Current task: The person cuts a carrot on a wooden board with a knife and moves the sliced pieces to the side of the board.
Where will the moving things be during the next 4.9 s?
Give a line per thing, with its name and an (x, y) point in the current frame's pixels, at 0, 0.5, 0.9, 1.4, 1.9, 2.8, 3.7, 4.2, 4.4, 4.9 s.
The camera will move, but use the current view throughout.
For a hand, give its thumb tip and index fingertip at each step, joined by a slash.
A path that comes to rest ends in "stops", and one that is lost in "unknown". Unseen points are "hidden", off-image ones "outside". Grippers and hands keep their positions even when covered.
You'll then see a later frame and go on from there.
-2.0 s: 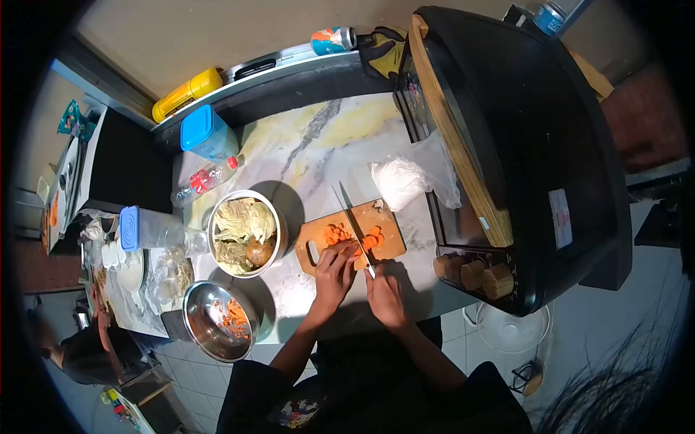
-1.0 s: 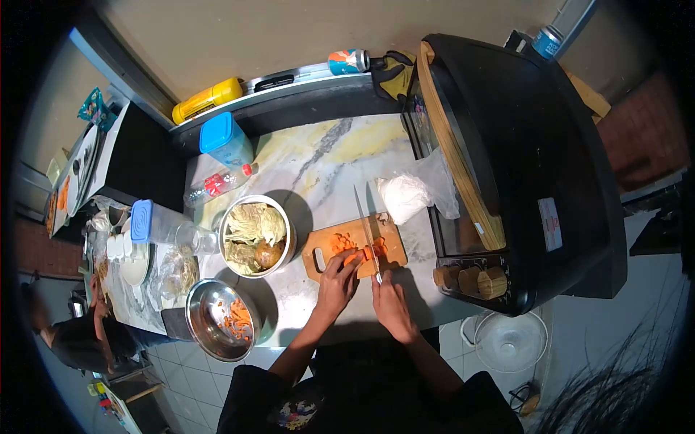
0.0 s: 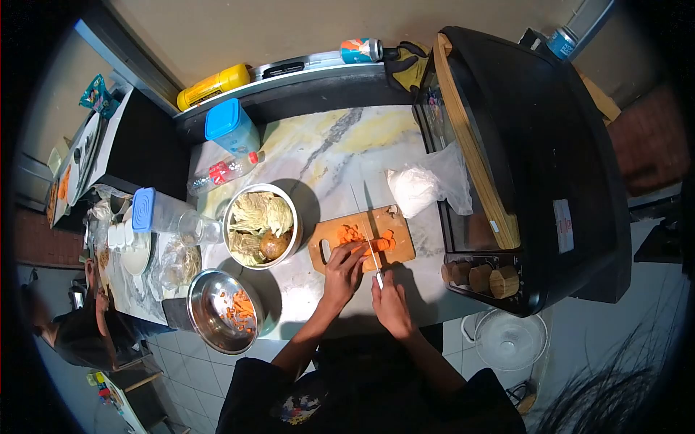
kitchen knife: (367, 234) (365, 236) (366, 236) (366, 235) (366, 235) (366, 227) (378, 224) (371, 235) (369, 237) (365, 237)
right hand: (373, 281)/(382, 278) (372, 281)/(380, 281) (373, 280)/(380, 281) (373, 278)/(380, 282) (371, 280)/(381, 276) (370, 269)/(376, 272) (380, 267)/(387, 267) (374, 278)/(382, 280) stops

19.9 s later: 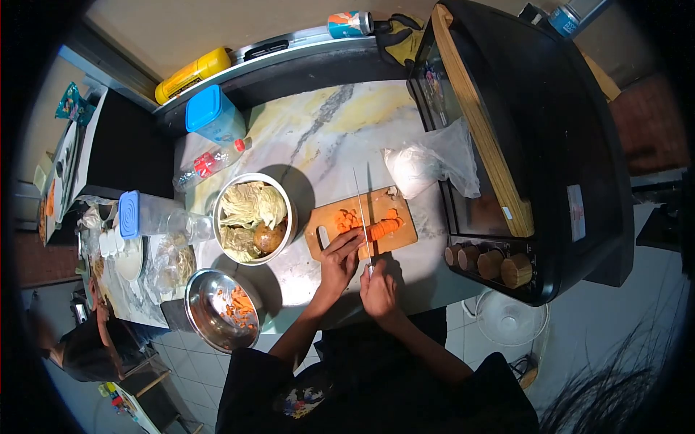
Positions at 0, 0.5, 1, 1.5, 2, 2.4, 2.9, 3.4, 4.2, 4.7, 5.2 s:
right hand: (363, 268)/(376, 265) (364, 268)/(374, 267) (363, 267)/(374, 265) (364, 267)/(376, 262) (364, 263)/(375, 256) (363, 261)/(372, 253) (365, 256)/(373, 252) (365, 264)/(373, 261) (364, 260)/(373, 262) (365, 256)/(374, 258) (367, 259)/(374, 256)

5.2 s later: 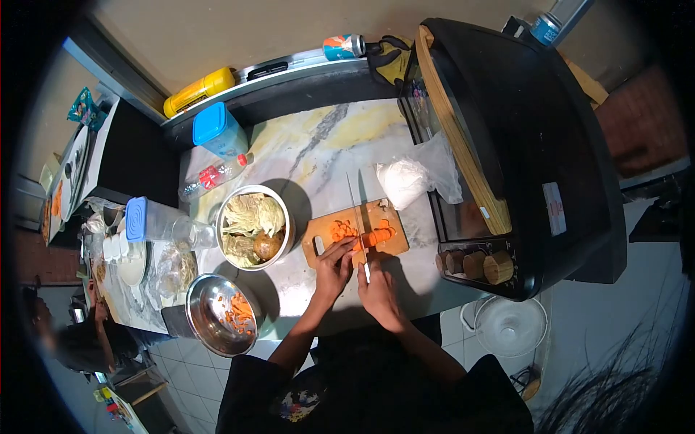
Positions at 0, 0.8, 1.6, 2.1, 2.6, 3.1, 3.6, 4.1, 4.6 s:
kitchen knife: (358, 228) (372, 225) (360, 233) (363, 234) (356, 235) stops
right hand: (360, 267)/(367, 263) (374, 264)/(379, 269) (362, 275)/(370, 269) stops

